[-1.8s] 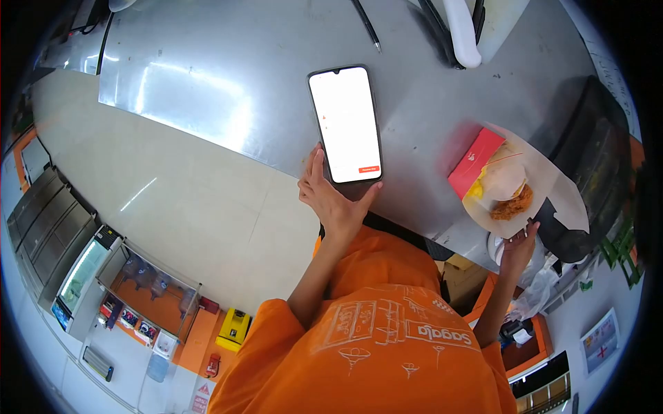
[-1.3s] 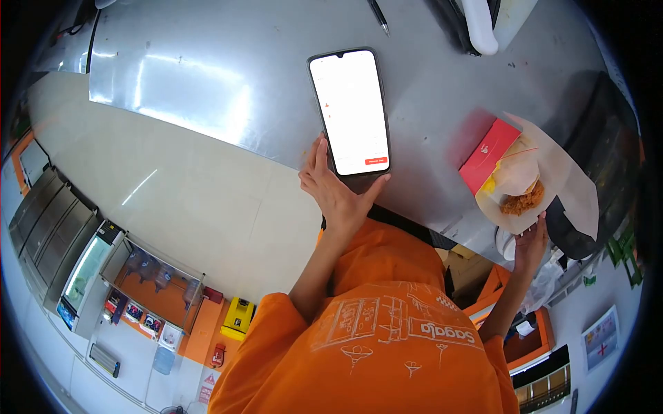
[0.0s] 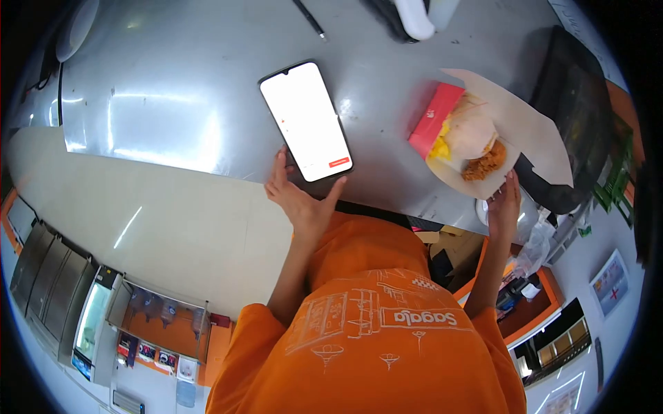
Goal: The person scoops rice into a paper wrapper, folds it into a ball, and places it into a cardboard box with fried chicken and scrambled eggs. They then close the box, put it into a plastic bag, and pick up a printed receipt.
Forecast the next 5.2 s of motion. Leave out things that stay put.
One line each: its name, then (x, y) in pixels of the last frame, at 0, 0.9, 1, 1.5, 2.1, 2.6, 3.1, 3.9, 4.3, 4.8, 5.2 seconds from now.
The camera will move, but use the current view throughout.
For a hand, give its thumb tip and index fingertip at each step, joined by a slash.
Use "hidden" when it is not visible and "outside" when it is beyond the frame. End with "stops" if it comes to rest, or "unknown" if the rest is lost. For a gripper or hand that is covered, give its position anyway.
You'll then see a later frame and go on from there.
red and white cardboard meal box: (468, 142) (461, 142) (465, 145) (464, 133) (464, 133) (464, 133) (464, 133) (464, 133) (464, 133) (465, 147) (456, 125)
small green sauce packet: hidden hidden hidden hidden (632, 213) (469, 143) (467, 117) (459, 107) (466, 118) hidden hidden
left hand: (343, 179)/(282, 154) (318, 195)/(296, 154) (307, 198)/(280, 134) (378, 227)/(352, 170) (387, 256)/(354, 228) (294, 240)/(269, 207) (255, 230)/(234, 195) (305, 202)/(305, 169) (330, 213)/(328, 171) (464, 153)/(478, 143) (454, 150)/(476, 118)
right hand: (511, 176)/(507, 167) (487, 148)/(482, 134) (495, 156)/(490, 146) (625, 167)/(619, 166) (624, 222)/(629, 207) (480, 151)/(484, 160) (473, 119)/(481, 127) (449, 133)/(451, 131) (464, 147)/(468, 142) (521, 201)/(530, 197) (506, 175)/(522, 163)

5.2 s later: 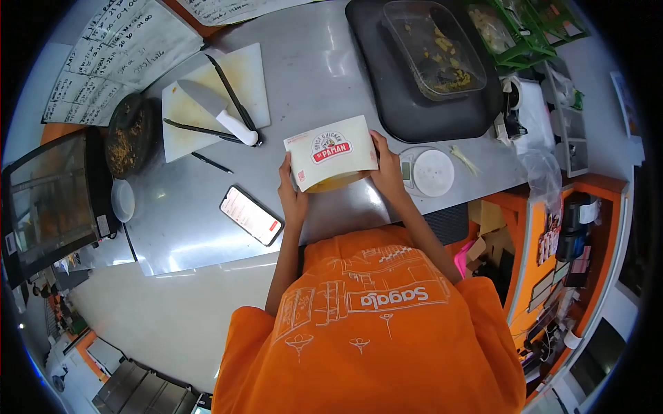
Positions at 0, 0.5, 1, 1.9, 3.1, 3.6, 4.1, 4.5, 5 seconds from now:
red and white cardboard meal box: (331, 154) (328, 147) (327, 149) (326, 148) (312, 146) (315, 147) (330, 147) (330, 147) (305, 144)
piece of clear tape: hidden hidden hidden hidden (521, 140) (493, 145) (339, 172) (338, 171) hidden
left hand: (304, 175)/(289, 152) (278, 152)/(277, 134) (315, 179)/(290, 149) (314, 178)/(329, 163) (346, 176)/(343, 162) (337, 172)/(332, 169) (334, 171)/(332, 166) (337, 173)/(338, 162) (332, 173)/(338, 161)
right hand: (367, 151)/(371, 132) (375, 129)/(368, 113) (359, 165)/(361, 129) (365, 167)/(350, 154) (519, 145)/(518, 147) (492, 141)/(490, 144) (344, 173)/(342, 175) (342, 174)/(340, 176) (345, 171)/(351, 173)

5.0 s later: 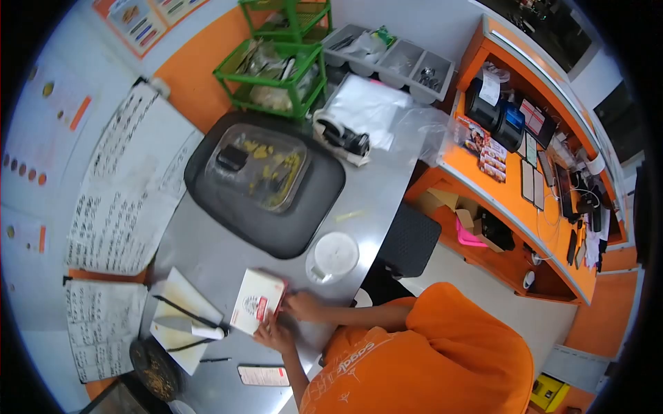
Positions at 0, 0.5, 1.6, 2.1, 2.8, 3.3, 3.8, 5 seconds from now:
clear plastic carrier bag: hidden (444, 119) (419, 124) (450, 126) (508, 194) (477, 301) (464, 334) (542, 229)
left hand: (273, 320)/(268, 312) (302, 259)/(298, 251) (432, 140)/(418, 120) (398, 130)/(385, 119) (491, 191)/(487, 181) (457, 305)/(460, 300) (459, 302)/(448, 303) (546, 250)/(546, 242)
right hand: (284, 308)/(290, 304) (444, 116)/(454, 111) (398, 111)/(396, 106) (470, 152)/(472, 164) (513, 289)/(514, 281) (468, 308)/(501, 284) (492, 324)/(492, 319) (545, 235)/(542, 236)

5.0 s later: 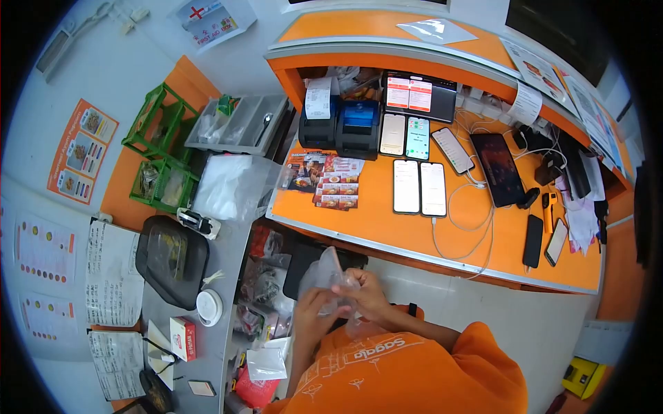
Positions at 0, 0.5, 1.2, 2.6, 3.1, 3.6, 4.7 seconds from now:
red and white cardboard meal box: (183, 338) (183, 338) (183, 338) (183, 338) (183, 338) (182, 338) (208, 359)
clear plastic carrier bag: (327, 282) (314, 279) (268, 290) (263, 344) (195, 374) (200, 365) (191, 369)
left hand: (344, 308)/(331, 299) (303, 292)/(301, 295) (259, 287)/(256, 295) (219, 356)/(213, 346) (205, 394)/(189, 390) (214, 393)/(193, 382) (194, 384)/(182, 375)
right hand: (336, 289)/(340, 288) (329, 286)/(335, 294) (280, 324)/(288, 331) (281, 305)/(276, 296) (204, 355)/(191, 348) (180, 343)/(165, 343) (203, 368)/(191, 365)

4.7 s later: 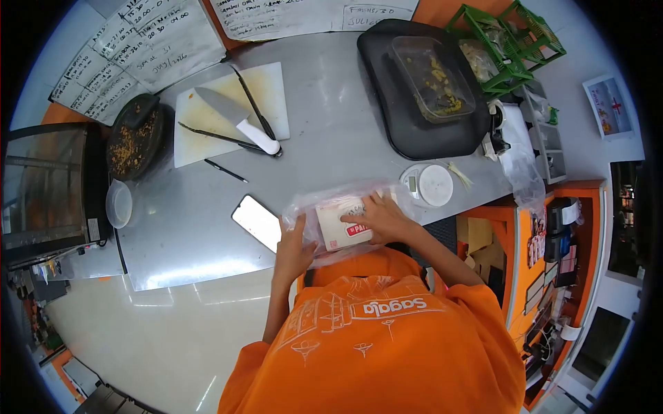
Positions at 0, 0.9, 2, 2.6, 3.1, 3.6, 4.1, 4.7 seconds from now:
red and white cardboard meal box: (352, 220) (368, 218) (372, 209) (362, 228) (417, 193) (423, 208) (353, 215) (344, 200)
clear plastic carrier bag: (342, 223) (380, 230) (369, 221) (369, 234) (419, 248) (428, 220) (360, 217) (350, 205)
bunch of white zip ties: (460, 174) (460, 174) (460, 174) (460, 174) (460, 174) (460, 174) (456, 166) (389, 178)
left hand: (317, 245)/(306, 210) (265, 267)/(288, 251) (375, 218)/(384, 197) (381, 231)/(395, 210) (438, 262)/(462, 249) (422, 198)/(421, 194) (369, 213)/(366, 203) (354, 214)/(344, 192)
right hand: (368, 242)/(345, 217) (479, 201)/(473, 174) (353, 222)/(354, 197) (382, 230)/(375, 217) (436, 201)/(436, 175) (438, 235)/(427, 223) (460, 169)/(464, 157) (415, 199)/(401, 187)

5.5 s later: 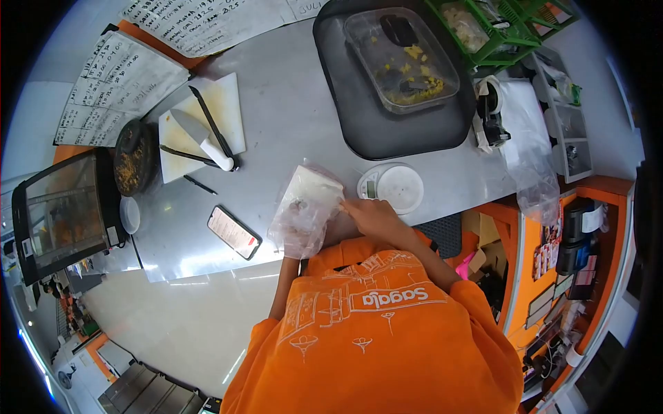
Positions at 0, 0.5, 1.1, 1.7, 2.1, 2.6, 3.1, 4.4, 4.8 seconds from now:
clear plastic carrier bag: (305, 213) (301, 218) (305, 218) (313, 224) (313, 224) (307, 221) (290, 208) stops
bunch of white zip ties: (334, 193) (433, 160) (448, 163) stops
single white zip tie: hidden hidden (320, 185) (307, 209) (303, 216) (310, 202) (303, 220) (303, 220) (306, 225)
left hand: (307, 215)/(309, 201) (314, 215)/(306, 202) (318, 215)/(309, 201) (311, 238)/(304, 225) (305, 238)/(299, 227) (302, 231)/(294, 217) (292, 220)/(288, 213) stops
right hand: (358, 218)/(344, 201) (431, 175)/(431, 158) (330, 211)/(330, 208) (320, 199)/(310, 195) (320, 215)/(311, 210) (322, 218)/(321, 209) (312, 222)/(309, 219) (307, 225)/(308, 220) (307, 234)/(308, 225)

